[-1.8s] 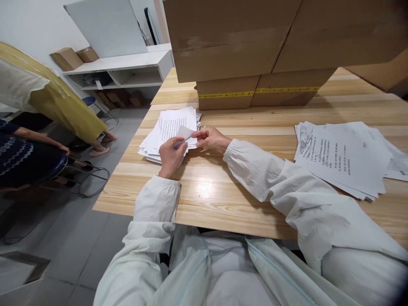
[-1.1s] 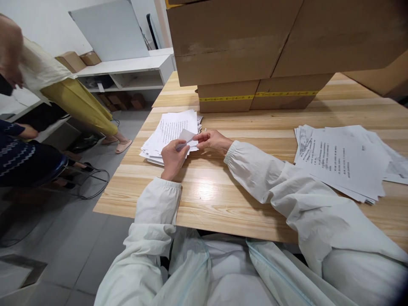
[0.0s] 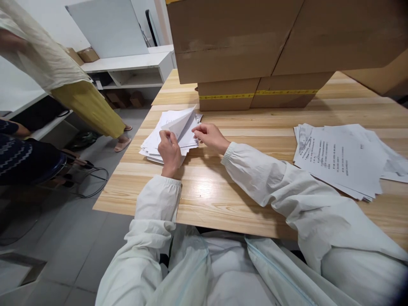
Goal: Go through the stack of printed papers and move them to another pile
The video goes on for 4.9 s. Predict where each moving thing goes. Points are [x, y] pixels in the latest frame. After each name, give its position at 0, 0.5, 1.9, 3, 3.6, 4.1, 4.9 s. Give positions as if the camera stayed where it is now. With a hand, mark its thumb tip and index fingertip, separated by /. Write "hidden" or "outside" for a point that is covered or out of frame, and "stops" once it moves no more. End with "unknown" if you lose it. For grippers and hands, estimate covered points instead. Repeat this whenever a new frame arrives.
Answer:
set of printed sheets: [177, 126] [195, 143] [246, 204] [253, 195] [263, 192] [263, 192] [268, 188]
left hand: [171, 133]/[173, 135] [205, 165]/[211, 165] [223, 186]/[194, 163] [223, 181]/[224, 181] [248, 186]/[246, 186] [245, 180]/[242, 177] [252, 186]/[251, 184]
right hand: [193, 135]/[192, 133] [197, 130]/[200, 141] [258, 193]/[261, 165] unknown

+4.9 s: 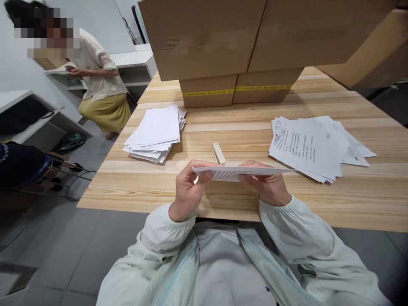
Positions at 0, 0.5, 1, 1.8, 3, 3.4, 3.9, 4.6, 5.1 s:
set of printed sheets: [233, 173] [237, 181] [248, 198] [251, 199] [251, 203] [241, 208] [264, 182] [300, 142] [300, 142]
left hand: [212, 170]/[214, 169] [216, 169]/[205, 159] [231, 195]/[227, 187] [230, 190]/[231, 181] [230, 191]/[230, 183] [214, 207]/[217, 207] [174, 149]/[175, 145] [172, 142]/[169, 133] [167, 136]/[168, 136]
right hand: [238, 176]/[238, 175] [253, 173]/[247, 173] [257, 184]/[252, 180] [223, 140]/[220, 143] [208, 134]/[208, 128] [259, 181]/[246, 176] unknown

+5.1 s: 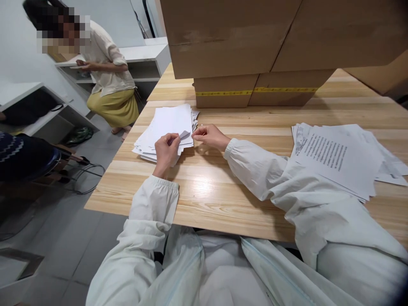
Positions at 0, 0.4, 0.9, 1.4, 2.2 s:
left hand: [179, 138]/[180, 139] [177, 137]/[178, 139] [177, 136]/[177, 139] [177, 139]/[178, 139] [178, 130]/[175, 136]
right hand: [193, 138]/[192, 138] [184, 124]/[186, 134] [181, 129]/[185, 135] [187, 129]/[188, 133] [176, 138]/[178, 134]

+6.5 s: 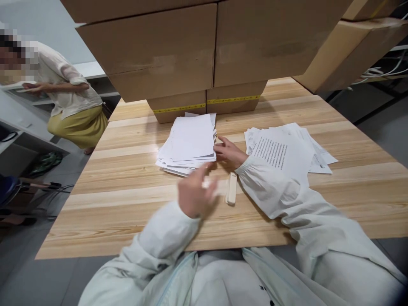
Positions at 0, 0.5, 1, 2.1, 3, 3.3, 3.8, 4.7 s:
thick stack of white papers: [189, 145] [185, 144] [177, 146] stops
set of blank white sheets: [193, 137] [185, 137] [179, 137] [177, 136] [178, 135] [177, 135] [177, 135] [189, 142]
left hand: [211, 172]/[204, 161] [169, 151]/[165, 142] [196, 153]/[192, 148] [189, 149]/[190, 142] [196, 155]/[195, 147] [196, 154]/[195, 149] [190, 150]/[192, 152] [200, 158]/[202, 166]
right hand: [209, 146]/[211, 137] [197, 134]/[194, 131] [206, 152]/[207, 149] [202, 150]/[202, 147] [203, 153]/[203, 146] [199, 150]/[203, 148] [200, 142]/[204, 144] [198, 126]/[197, 141]

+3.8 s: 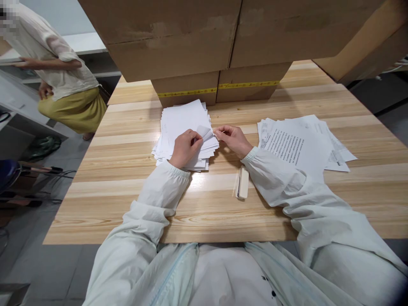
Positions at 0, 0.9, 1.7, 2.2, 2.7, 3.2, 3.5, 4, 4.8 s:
set of blank white sheets: [186, 124] [200, 132] [232, 182] [237, 177] [237, 180] [237, 181] [237, 180] [222, 209] [219, 207]
left hand: [200, 141]/[201, 143] [212, 151]/[214, 159] [199, 222]/[212, 188] [215, 238]/[206, 199] [204, 230]/[217, 214] [208, 218]/[218, 209] [217, 221]/[213, 186] [214, 206]/[205, 206] [202, 198]/[204, 191]
right hand: [212, 132]/[215, 134] [212, 114]/[208, 131] [250, 168]/[245, 153] [255, 166]/[252, 154] [252, 168]/[248, 156] [251, 168]/[247, 154] [251, 170]/[245, 158] [242, 197]/[231, 187] [235, 210]/[253, 179]

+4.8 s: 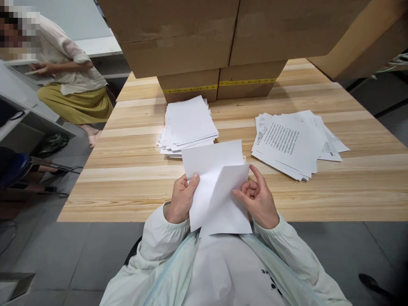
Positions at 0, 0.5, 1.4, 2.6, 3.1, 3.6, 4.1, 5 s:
set of blank white sheets: [217, 187] [219, 187] [225, 182] [224, 174] [249, 221] [263, 218] [265, 220] [265, 222]
left hand: [202, 175]/[204, 173] [205, 175]/[207, 174] [202, 172]/[209, 177] [199, 179]/[199, 176] [226, 208]/[222, 191] [240, 205]/[240, 200] stops
right hand: [231, 191]/[249, 166] [238, 184]/[246, 169] [249, 158]/[249, 165] [243, 178]/[237, 177] [262, 210]/[258, 203] [284, 196]/[282, 182] [227, 150]/[226, 157] [223, 152]/[224, 158]

